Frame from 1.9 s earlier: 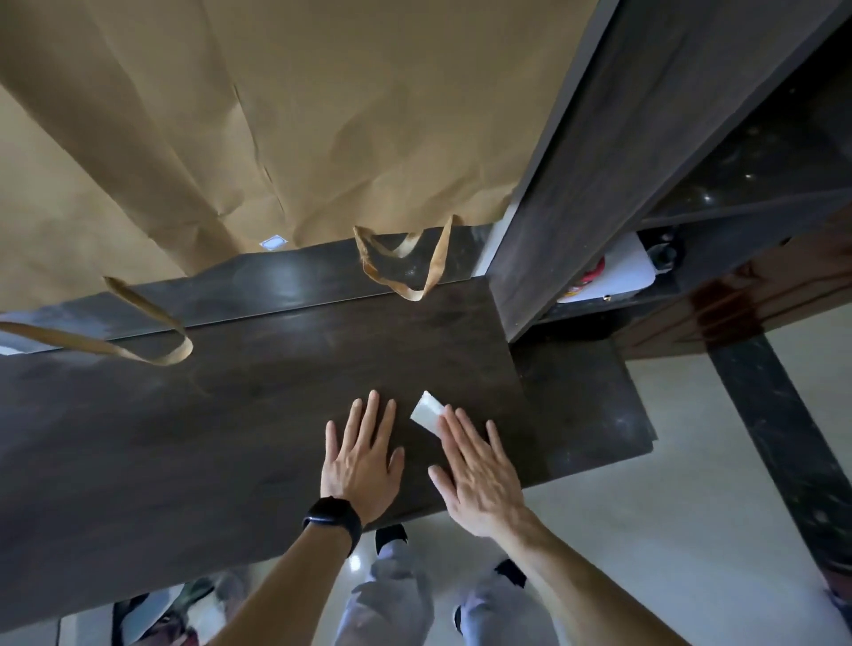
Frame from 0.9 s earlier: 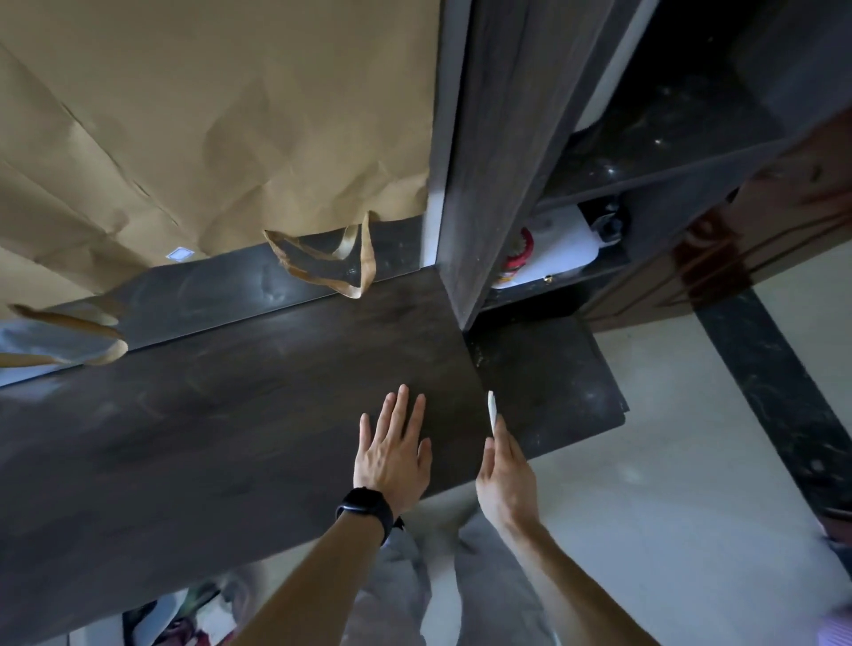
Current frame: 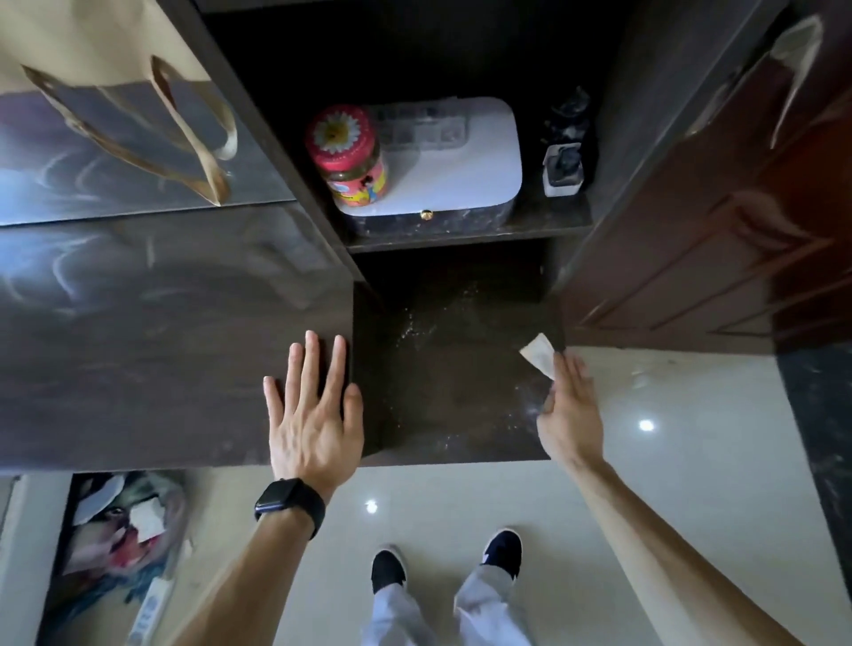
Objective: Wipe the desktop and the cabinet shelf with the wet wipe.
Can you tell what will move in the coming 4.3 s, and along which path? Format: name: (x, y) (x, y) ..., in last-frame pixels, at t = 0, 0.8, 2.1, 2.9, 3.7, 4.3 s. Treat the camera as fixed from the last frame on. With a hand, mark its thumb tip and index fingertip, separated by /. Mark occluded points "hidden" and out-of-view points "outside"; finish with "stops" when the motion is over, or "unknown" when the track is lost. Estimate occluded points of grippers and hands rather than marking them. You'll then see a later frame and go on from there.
white wet wipe: (539, 354) (470, 323) (382, 322) (385, 319) (424, 359) (433, 346)
left hand: (346, 386)/(332, 339) (350, 323)/(323, 279) (345, 323)/(321, 280) (348, 324)/(325, 282) (330, 372)/(316, 328) (325, 373)/(315, 330)
right hand: (555, 392)/(562, 358) (463, 365)/(488, 328) (387, 366)/(387, 326) (382, 347)/(387, 317) (396, 397)/(390, 363) (402, 380)/(400, 342)

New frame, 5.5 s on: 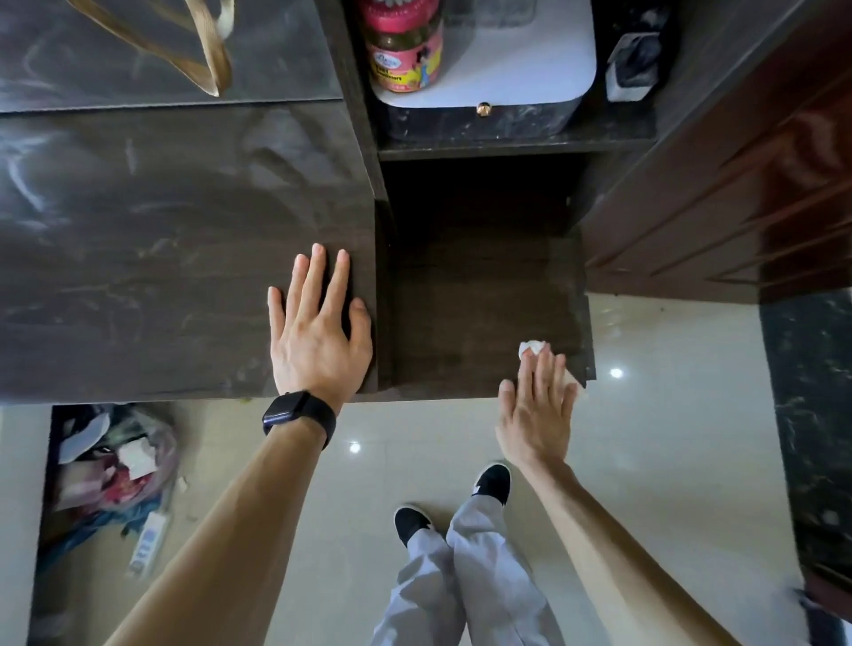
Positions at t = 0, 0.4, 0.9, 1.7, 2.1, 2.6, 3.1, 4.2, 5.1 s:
white wet wipe: (537, 352) (513, 349) (556, 314) (559, 279) (557, 250) (560, 293) (573, 322) (570, 281) (582, 230)
left hand: (352, 298)/(337, 253) (350, 300)/(336, 254) (356, 301)/(340, 254) (495, 362)/(476, 322) stops
right hand: (512, 383)/(533, 354) (485, 375)/(504, 341) (541, 347)/(564, 315) (557, 319)/(569, 285) (553, 290)/(568, 259) (558, 337)/(572, 301) (568, 360)/(580, 333) (568, 321)/(579, 292) (551, 261)/(577, 235)

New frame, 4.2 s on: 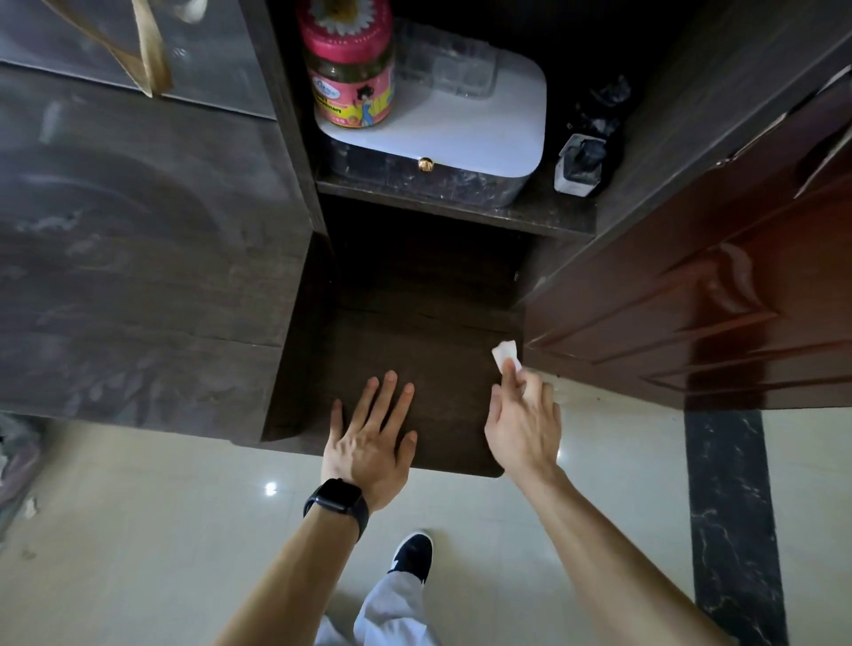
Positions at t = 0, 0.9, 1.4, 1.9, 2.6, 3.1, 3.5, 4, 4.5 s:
white wet wipe: (506, 356) (525, 308) (463, 341) (391, 306) (347, 425) (451, 423) (475, 395) (341, 448) (269, 448)
left hand: (409, 429)/(404, 380) (412, 427)/(404, 380) (388, 413)/(380, 371) (353, 450)/(342, 409) (237, 449)/(199, 385) (228, 452)/(202, 389) (235, 457)/(204, 390) (219, 453)/(204, 388) (120, 443)/(130, 377)
right hand: (498, 397)/(514, 369) (490, 332)/(520, 311) (442, 381)/(459, 342) (380, 342)/(384, 303) (299, 464)/(312, 414) (419, 465)/(453, 434) (444, 423)/(480, 396) (335, 501)/(346, 450) (273, 483)/(282, 446)

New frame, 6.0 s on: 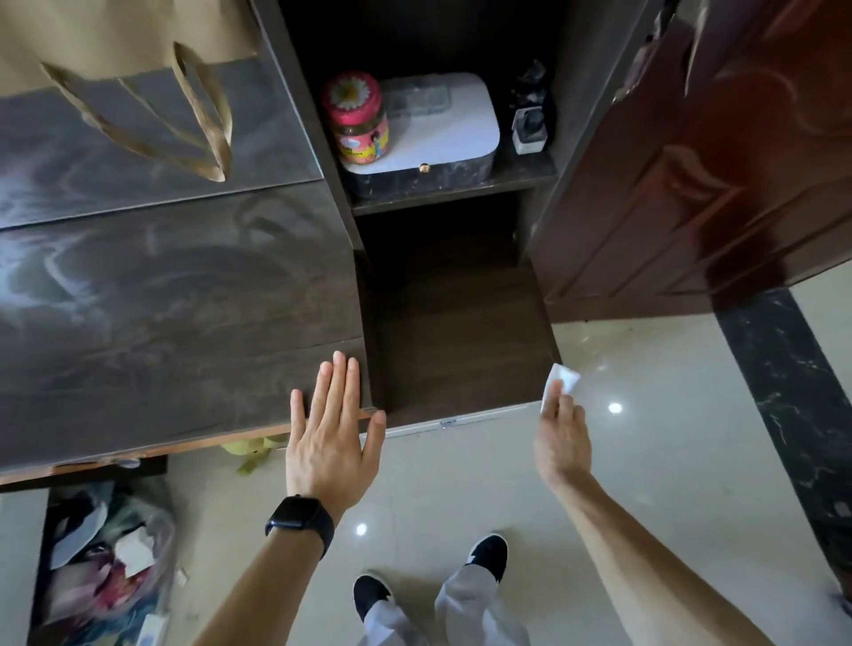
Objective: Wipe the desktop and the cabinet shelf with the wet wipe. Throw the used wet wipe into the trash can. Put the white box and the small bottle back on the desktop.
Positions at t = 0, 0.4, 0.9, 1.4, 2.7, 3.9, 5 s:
white wet wipe: (560, 384) (530, 501) (648, 528) outside outside hidden hidden
left hand: (375, 411)/(346, 364) (375, 411)/(355, 366) (658, 548)/(629, 521) outside outside unknown
right hand: (555, 422)/(564, 379) (543, 468)/(534, 474) (689, 528)/(687, 503) outside outside unknown

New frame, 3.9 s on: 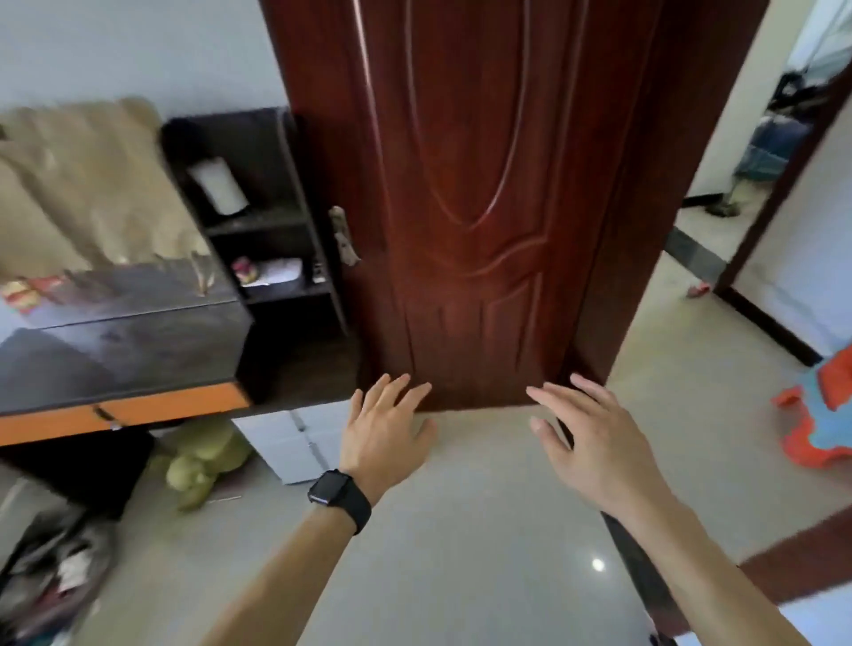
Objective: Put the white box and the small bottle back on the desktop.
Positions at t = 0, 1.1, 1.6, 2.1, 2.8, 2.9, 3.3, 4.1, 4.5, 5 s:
small jar with pink daisy lid: (245, 270) (245, 270) (245, 270) (248, 270) (251, 314) (260, 340) (295, 368) stops
clear plastic compartment case: (275, 265) (275, 265) (275, 265) (275, 269) (297, 311) (310, 347) (310, 370) (305, 362) stops
left hand: (431, 417)/(427, 382) (200, 312)/(201, 299) (250, 276)/(229, 251) (251, 270)/(234, 267) (254, 302)/(240, 307) (265, 328)/(250, 331) (298, 360)/(286, 355) (289, 364)/(284, 351) (235, 278)/(209, 254) (234, 280)/(214, 252)
right hand: (539, 423)/(535, 395) (259, 303)/(260, 290) (269, 280)/(276, 267) (268, 275)/(281, 264) (285, 312)/(296, 310) (301, 347)/(312, 343) (313, 369)/(317, 358) (311, 351)/(315, 338) (293, 276)/(311, 282) (288, 281)/(298, 286)

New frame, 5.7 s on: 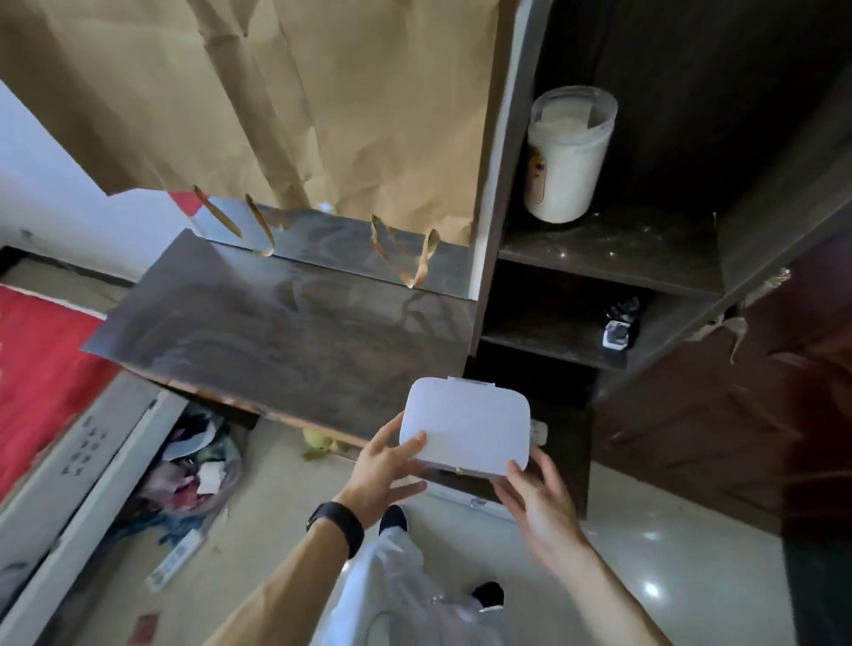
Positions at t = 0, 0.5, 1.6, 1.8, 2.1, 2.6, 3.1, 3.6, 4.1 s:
white lidded box with gold knob: (465, 425) (317, 349) (311, 294) stops
small dark bottle in white carton: (615, 334) (615, 334) (615, 334) (615, 334) (615, 334) (615, 334) (611, 352) (628, 439) (583, 431)
black glass bottle: (623, 312) (623, 312) (623, 312) (623, 312) (623, 312) (623, 312) (623, 312) (619, 313) (556, 357)
left hand: (430, 438)/(420, 415) (279, 354)/(281, 343) (270, 288)/(276, 298) (271, 290)/(272, 304) (291, 317)/(275, 302) (532, 389)/(542, 340) (553, 361)/(552, 331) (626, 328)/(600, 298) (558, 377)/(545, 345)
right hand: (505, 466)/(517, 442) (359, 391)/(383, 378) (334, 383)/(369, 345) (338, 386)/(369, 348) (379, 357)/(395, 335) (595, 355)/(635, 345) (604, 352)/(622, 367) (621, 437)/(633, 454) (571, 430)/(586, 450)

